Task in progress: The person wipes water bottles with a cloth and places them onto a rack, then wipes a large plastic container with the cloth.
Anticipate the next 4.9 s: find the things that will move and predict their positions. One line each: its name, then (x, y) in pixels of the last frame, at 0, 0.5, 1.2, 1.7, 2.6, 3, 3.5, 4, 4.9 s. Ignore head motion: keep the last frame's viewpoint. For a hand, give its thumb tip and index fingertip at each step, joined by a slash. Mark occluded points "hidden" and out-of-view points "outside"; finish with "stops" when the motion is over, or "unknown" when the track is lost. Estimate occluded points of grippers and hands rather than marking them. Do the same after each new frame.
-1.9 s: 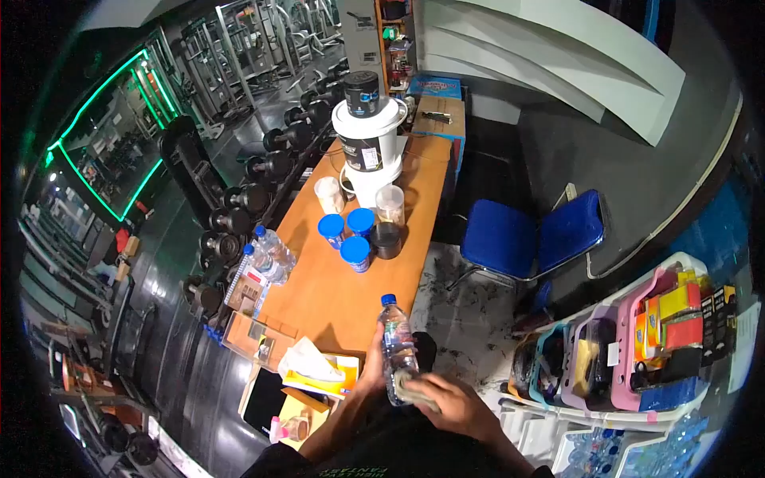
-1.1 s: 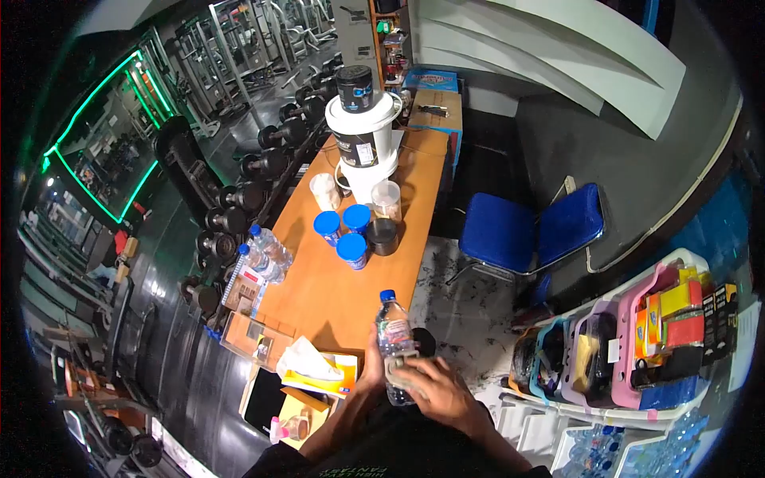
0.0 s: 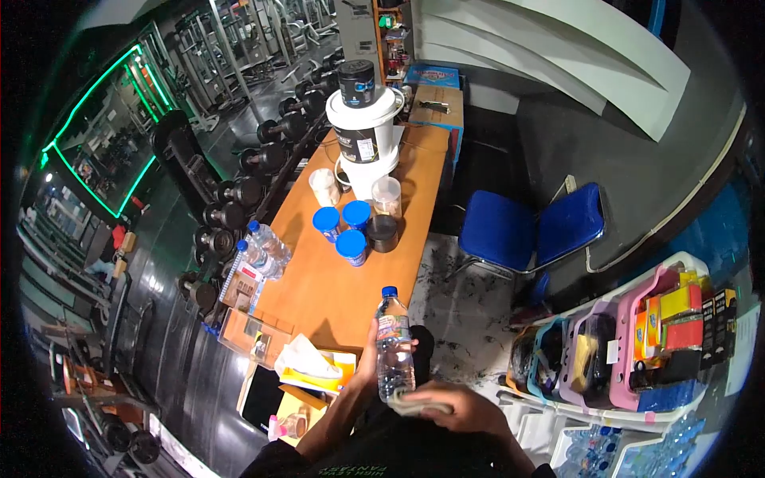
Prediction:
clear water bottle with blue cap: (394, 345) (405, 355) (394, 308) (391, 318) (374, 314) (374, 322) (363, 321) (360, 325) (369, 329)
beige cloth: (417, 405) (411, 338) (406, 358) (420, 373) (415, 362) (440, 339) (429, 361) (419, 370) (414, 371)
left hand: (370, 319)/(407, 333) (379, 327)/(411, 337) (372, 286)/(406, 301) (360, 292)/(396, 302) (350, 302)/(370, 302) (337, 298)/(373, 300) (322, 299)/(359, 298) (319, 303)/(353, 302) (332, 307)/(366, 309)
right hand: (424, 414)/(406, 399) (416, 361)/(406, 344) (410, 377)/(397, 362) (447, 347)/(440, 338) (422, 376)/(402, 371) (432, 356)/(441, 338) (425, 369)/(426, 347) (417, 376)/(421, 351) (413, 386)/(410, 363)

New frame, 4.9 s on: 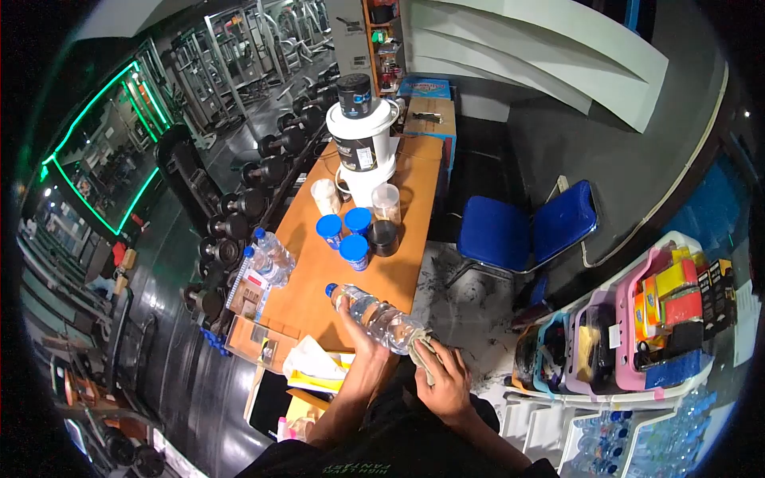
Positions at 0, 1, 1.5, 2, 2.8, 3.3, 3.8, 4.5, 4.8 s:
clear water bottle with blue cap: (377, 319) (382, 315) (387, 313) (386, 311) (407, 359) (418, 364) (426, 371) (417, 378) (424, 409)
beige cloth: (422, 353) (432, 336) (433, 326) (434, 318) (416, 328) (448, 314) (440, 342) (479, 372) (463, 433)
left hand: (341, 298)/(373, 300) (347, 296)/(379, 297) (352, 294)/(383, 294) (353, 295)/(392, 297) (434, 367)/(411, 332) (430, 383)/(404, 347) (440, 387)/(423, 355) (428, 380)/(415, 354) (433, 430)/(424, 390)
right hand: (422, 369)/(417, 345) (427, 355)/(431, 329) (429, 352)/(424, 330) (434, 343)/(426, 326) (423, 344)/(408, 325) (468, 294)/(460, 285) (442, 328)/(434, 325) (496, 350)/(482, 352) (465, 415)/(468, 398)

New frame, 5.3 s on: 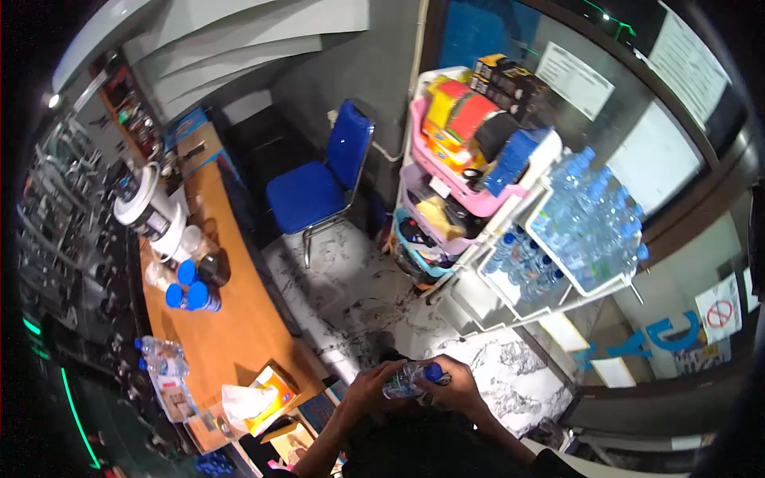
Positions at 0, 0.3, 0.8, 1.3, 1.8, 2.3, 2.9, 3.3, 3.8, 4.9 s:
clear water bottle with blue cap: (410, 379) (462, 349) (528, 287) hidden hidden hidden hidden hidden hidden hidden
beige cloth: hidden hidden hidden hidden hidden (524, 313) (511, 305) (446, 333) (331, 370) (217, 328)
left hand: (405, 402)/(405, 363) (450, 363)/(458, 324) (516, 294)/(514, 288) (515, 278)/(508, 268) (512, 277)/(512, 269) (510, 281)/(506, 278) (481, 295)/(481, 298) (396, 319)/(402, 313) (275, 397)/(278, 383) (159, 356)/(152, 368)
right hand: (417, 384)/(424, 364) (464, 357)/(482, 343) (531, 282)/(542, 277) (517, 264)/(521, 269) (523, 270)/(524, 271) (524, 286)/(532, 286) (516, 282)/(519, 281) (462, 304)/(440, 310) (325, 349)/(315, 356) (207, 311)/(206, 323)

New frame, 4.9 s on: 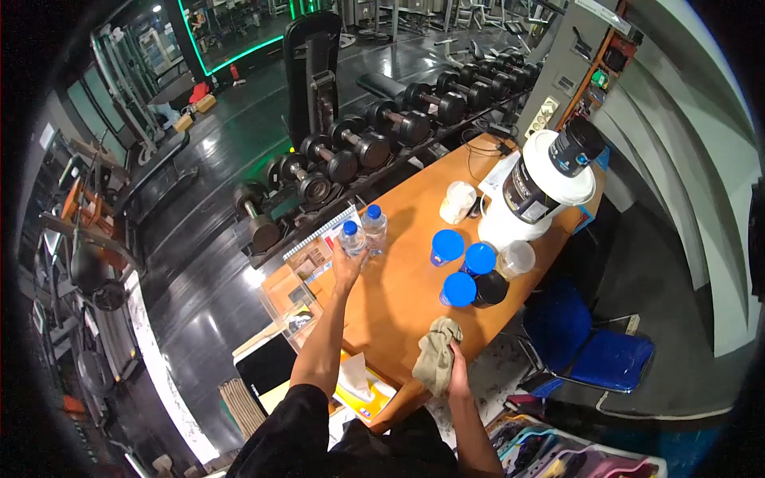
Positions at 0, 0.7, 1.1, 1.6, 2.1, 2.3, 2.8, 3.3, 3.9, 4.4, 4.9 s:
beige cloth: (436, 355) (446, 422) outside outside outside outside outside outside outside outside outside
clear water bottle with blue cap: (353, 243) (355, 429) outside outside outside outside (454, 475) outside outside outside (452, 462)
left hand: (368, 248)/(347, 235) (369, 448)/(369, 418) outside outside outside outside/(437, 468) outside/(461, 462) outside outside (387, 474)/(419, 472) (450, 446)/(462, 450)
right hand: (453, 338)/(436, 334) (461, 423)/(465, 404) outside outside outside/(490, 477) outside outside/(512, 471) outside outside outside outside

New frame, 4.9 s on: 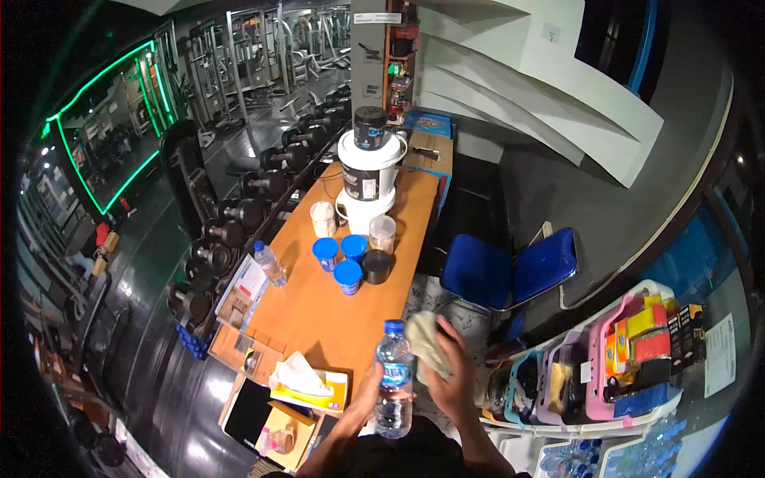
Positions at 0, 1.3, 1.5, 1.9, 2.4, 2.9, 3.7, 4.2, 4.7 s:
beige cloth: (427, 342) (426, 365) (452, 288) (410, 360) (440, 301) (447, 358) (442, 359) (416, 362) (438, 322)
clear water bottle with blue cap: (394, 380) (387, 312) (413, 330) (395, 309) (422, 351) (403, 328) (407, 326) (404, 322) (419, 351)
left hand: (375, 361)/(400, 368) (361, 291)/(400, 304) (390, 304)/(419, 315) (370, 294)/(409, 308) (409, 315)/(432, 329) (379, 301)/(413, 315) (384, 301)/(417, 317) (378, 304)/(413, 320) (416, 325)/(426, 327)
right hand: (424, 363)/(430, 335) (436, 379)/(423, 355) (448, 308)/(454, 283) (423, 376)/(411, 354) (446, 319)/(446, 293) (449, 366)/(446, 339) (443, 363)/(441, 334) (428, 377)/(416, 351) (447, 313)/(456, 297)

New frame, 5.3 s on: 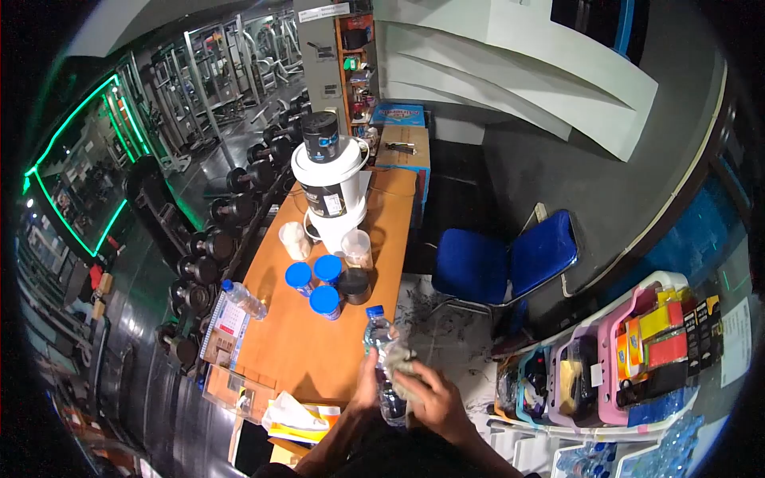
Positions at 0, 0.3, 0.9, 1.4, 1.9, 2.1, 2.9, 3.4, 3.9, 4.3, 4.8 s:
beige cloth: (403, 370) (421, 400) (406, 409) (409, 355) (417, 383) (412, 357) (409, 365) (430, 401) (400, 407) (441, 376) (418, 420)
clear water bottle with blue cap: (386, 366) (388, 367) (378, 363) (400, 378) (389, 369) (402, 384) (398, 382) (377, 369) (376, 358) (404, 382) (369, 365)
left hand: (368, 345)/(398, 348) (361, 346)/(397, 356) (352, 343)/(388, 352) (380, 357)/(400, 360) (363, 346)/(399, 349) (389, 361)/(397, 353) (378, 362)/(392, 351) (346, 351)/(385, 358) (350, 351)/(375, 347) (388, 368)/(400, 359) (336, 352)/(376, 351)
right hand: (412, 397)/(399, 375) (428, 407)/(416, 384) (421, 430)/(396, 410) (415, 383)/(398, 361) (416, 394)/(414, 363) (413, 373)/(410, 345) (410, 378)/(407, 353) (427, 405)/(421, 387) (406, 427)/(394, 410) (441, 382)/(444, 363) (417, 430)/(408, 418)

